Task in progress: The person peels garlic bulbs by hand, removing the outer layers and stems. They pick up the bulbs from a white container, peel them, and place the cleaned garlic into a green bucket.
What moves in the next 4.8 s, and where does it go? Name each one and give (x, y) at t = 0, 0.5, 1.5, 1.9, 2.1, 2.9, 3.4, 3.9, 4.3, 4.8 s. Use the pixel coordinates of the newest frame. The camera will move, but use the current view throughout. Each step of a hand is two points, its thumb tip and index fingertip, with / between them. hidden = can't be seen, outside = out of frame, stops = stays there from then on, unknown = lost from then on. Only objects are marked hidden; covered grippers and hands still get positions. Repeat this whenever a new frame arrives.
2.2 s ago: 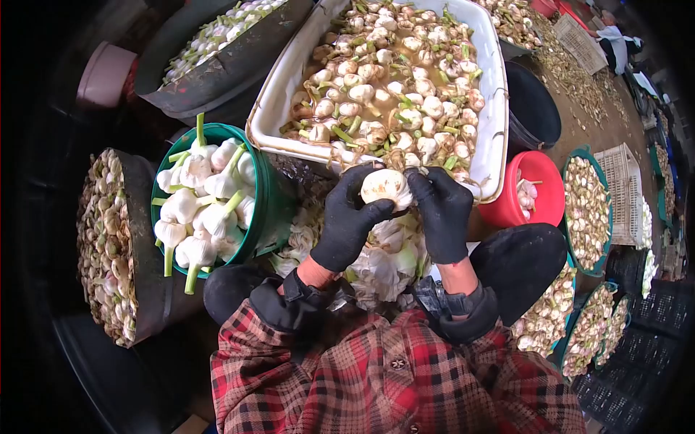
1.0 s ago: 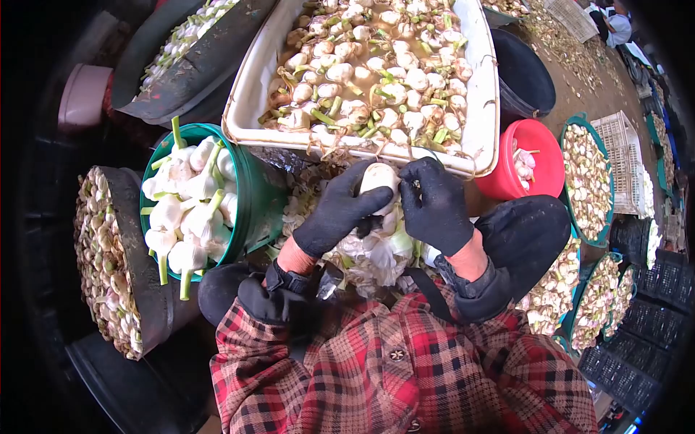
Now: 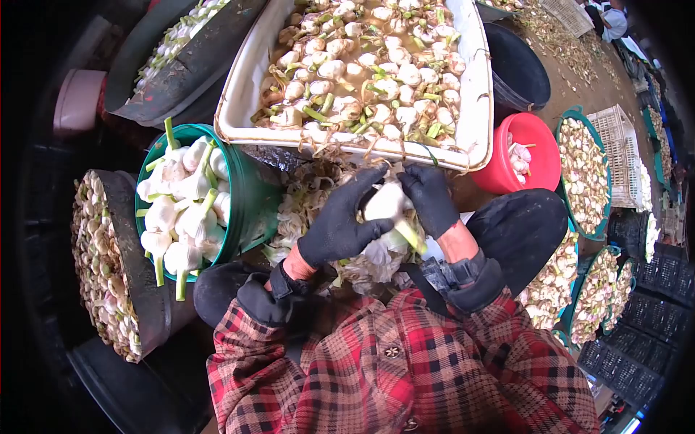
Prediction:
garlic bulb with green stem: (386, 203) (351, 173) (371, 184) (357, 166) (363, 170) hidden hidden hidden hidden hidden
garlic bulb with green stem: hidden hidden hidden hidden hidden hidden (419, 30) (347, 140) (328, 142) (337, 152)
left hand: (392, 226)/(382, 171) (346, 192)/(359, 145) (381, 198)/(371, 167) (371, 184)/(367, 159) (362, 173)/(370, 157) (384, 196)/(386, 185) (390, 197)/(393, 186) (329, 151)/(348, 127) (335, 157)/(314, 128) (344, 169)/(322, 135)
right hand: (399, 176)/(396, 175) (403, 197)/(406, 194) (394, 194)/(390, 195) (397, 190)/(400, 179) (383, 189)/(394, 153) (465, 34)/(470, 29) (427, 26)/(426, 24) (390, 130)/(382, 117) (357, 144)/(358, 126) (370, 149)/(370, 147)

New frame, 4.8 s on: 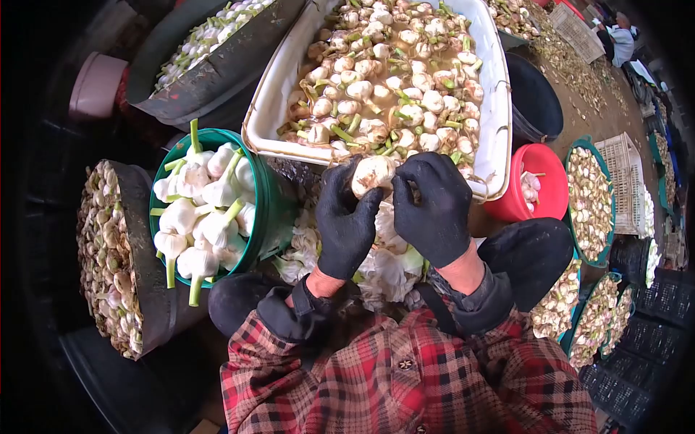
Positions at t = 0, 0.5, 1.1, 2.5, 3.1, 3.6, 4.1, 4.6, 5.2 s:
garlic bulb with green stem: (374, 177) (389, 189) (390, 191) (405, 216) (395, 208) (389, 196) (402, 213) (400, 212) (406, 225)
left hand: (377, 193)/(359, 159) (383, 198)/(373, 160) (381, 192)/(392, 168) (411, 226)/(405, 190) (403, 218)/(397, 200) (381, 212)/(395, 181) (408, 230)/(406, 204) (409, 237)/(403, 192) (419, 250)/(408, 198)
right hand: (406, 177)/(408, 176) (432, 171)/(436, 170) (415, 194)/(417, 183) (423, 203)/(422, 203) (425, 198)/(420, 199) (470, 200)/(463, 195) (435, 210)/(439, 209) (439, 232)/(440, 210) (433, 230)/(435, 228)

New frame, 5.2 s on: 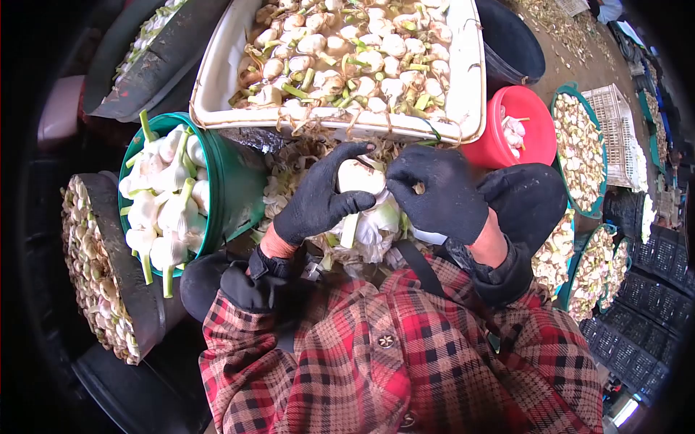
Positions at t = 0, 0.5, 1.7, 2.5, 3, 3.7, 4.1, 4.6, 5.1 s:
garlic bulb with green stem: (362, 178) (371, 196) (369, 157) hidden hidden hidden hidden hidden hidden
garlic bulb with green stem: hidden hidden hidden (403, 19) (345, 108) (314, 131) (330, 135) (323, 132) (333, 146)
left hand: (379, 205)/(365, 147) (383, 227)/(375, 149) (362, 157)/(369, 148) (381, 174)/(383, 167) (323, 123)/(348, 105) (333, 147)/(301, 118) (340, 156)/(320, 115) (333, 152)/(315, 110) (324, 159)/(328, 114)
right hand: (394, 180)/(396, 178) (404, 168)/(407, 164) (396, 204)/(374, 174) (399, 28)/(409, 22) (399, 92)/(382, 78) (348, 127)/(348, 125) (384, 119)/(384, 120) (361, 138)/(368, 122) (423, 123)/(420, 118)

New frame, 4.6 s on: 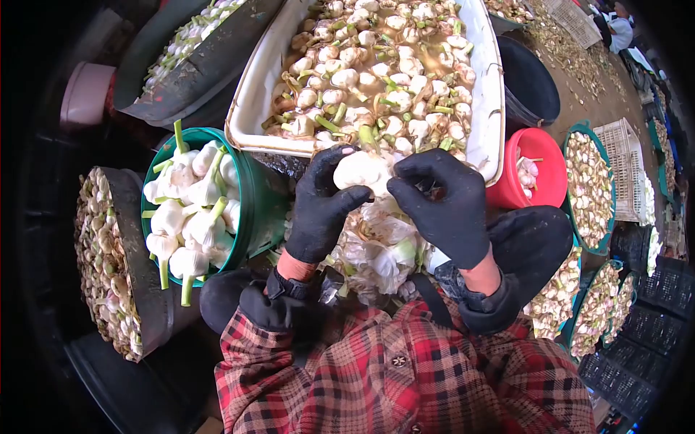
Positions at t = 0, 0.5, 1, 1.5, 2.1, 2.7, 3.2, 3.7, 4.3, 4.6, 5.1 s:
garlic bulb with green stem: (362, 174) (369, 187) (381, 192) (392, 218) (387, 204) (364, 195) (390, 203) (541, 61) hidden hidden hidden
garlic bulb with green stem: hidden hidden hidden hidden hidden hidden hidden hidden hidden (442, 41) (391, 142)
left hand: (369, 193)/(354, 151) (363, 199)/(365, 156) (387, 205)/(382, 165) (404, 249)/(397, 191) (395, 218)/(383, 183) (344, 204)/(364, 168) (389, 202)/(390, 181) (403, 219)/(406, 203) (402, 220)/(399, 205) (407, 215)/(404, 199) (395, 157)/(373, 129)
right hand: (396, 183)/(404, 170) (448, 169)/(445, 164) (407, 195)/(407, 184) (409, 198)/(412, 196) (403, 196)/(407, 196) (429, 191)/(434, 190) (410, 209)/(412, 187) (544, 50)/(553, 48) (450, 39)/(448, 31) (447, 46)/(449, 41) (408, 145)/(399, 115)

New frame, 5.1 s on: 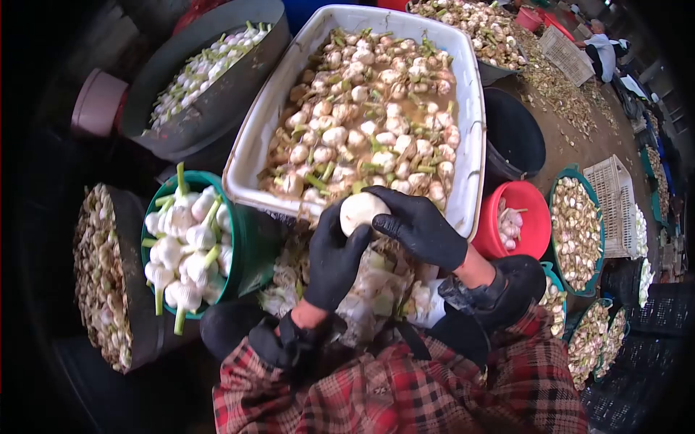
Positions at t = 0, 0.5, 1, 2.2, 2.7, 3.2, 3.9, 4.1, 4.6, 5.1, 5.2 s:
garlic bulb with green stem: (364, 214) (354, 240) (363, 252) (378, 270) (371, 260) (342, 243) (487, 120) (491, 159) hidden hidden hidden
garlic bulb with long green stem: (383, 162) (383, 162) (383, 162) (383, 162) (383, 162) (383, 162) (383, 162) (377, 177) (358, 223) (350, 226) (352, 227)
left hand: (366, 228)/(350, 199) (366, 244)/(346, 216) (363, 261)/(356, 228) (383, 292)/(388, 251) (377, 271)/(370, 237) (336, 237)/(337, 222) (387, 270)/(393, 261) (382, 267)/(390, 260) (334, 235)/(354, 218) (353, 246)/(334, 218) (354, 247)/(336, 219)
right hand: (377, 219)/(372, 188) (387, 239)/(389, 235) (406, 237)/(405, 237) (395, 254)/(398, 249) (396, 240)/(396, 242) (385, 276)/(394, 262) (437, 135)/(444, 117) (370, 170)/(365, 156) (397, 231)/(389, 218) (367, 245)/(369, 231) (367, 246)/(368, 233)

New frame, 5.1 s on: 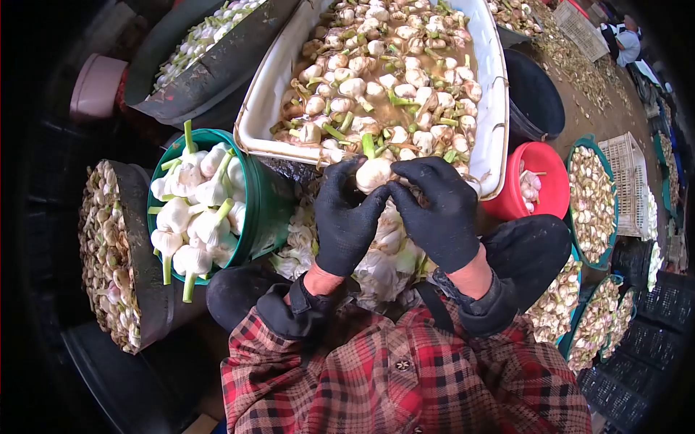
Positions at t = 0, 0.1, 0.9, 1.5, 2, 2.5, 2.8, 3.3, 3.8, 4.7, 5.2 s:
garlic bulb with long green stem: (374, 175) (375, 176) (391, 192) (397, 197) (395, 199) (402, 215) (396, 203) (398, 207) (393, 203) (400, 210) (398, 201)
left hand: (381, 190)/(361, 159) (382, 193)/(363, 161) (393, 209)/(392, 176) (397, 204)/(398, 167) (400, 205)/(398, 173) (408, 227)/(407, 191) (408, 219)/(395, 178) (408, 229)/(395, 189) (407, 216)/(392, 178) (408, 231)/(398, 189) (410, 222)/(403, 179)
right hand: (400, 186)/(403, 169) (400, 187)/(401, 172) (415, 196)/(421, 193) (426, 200)/(422, 183) (418, 203)/(418, 195) (420, 206)/(423, 203) (421, 205)/(426, 195) (416, 212)/(419, 210) (442, 199)/(443, 195) (420, 211)/(422, 211) (449, 202)/(446, 191)

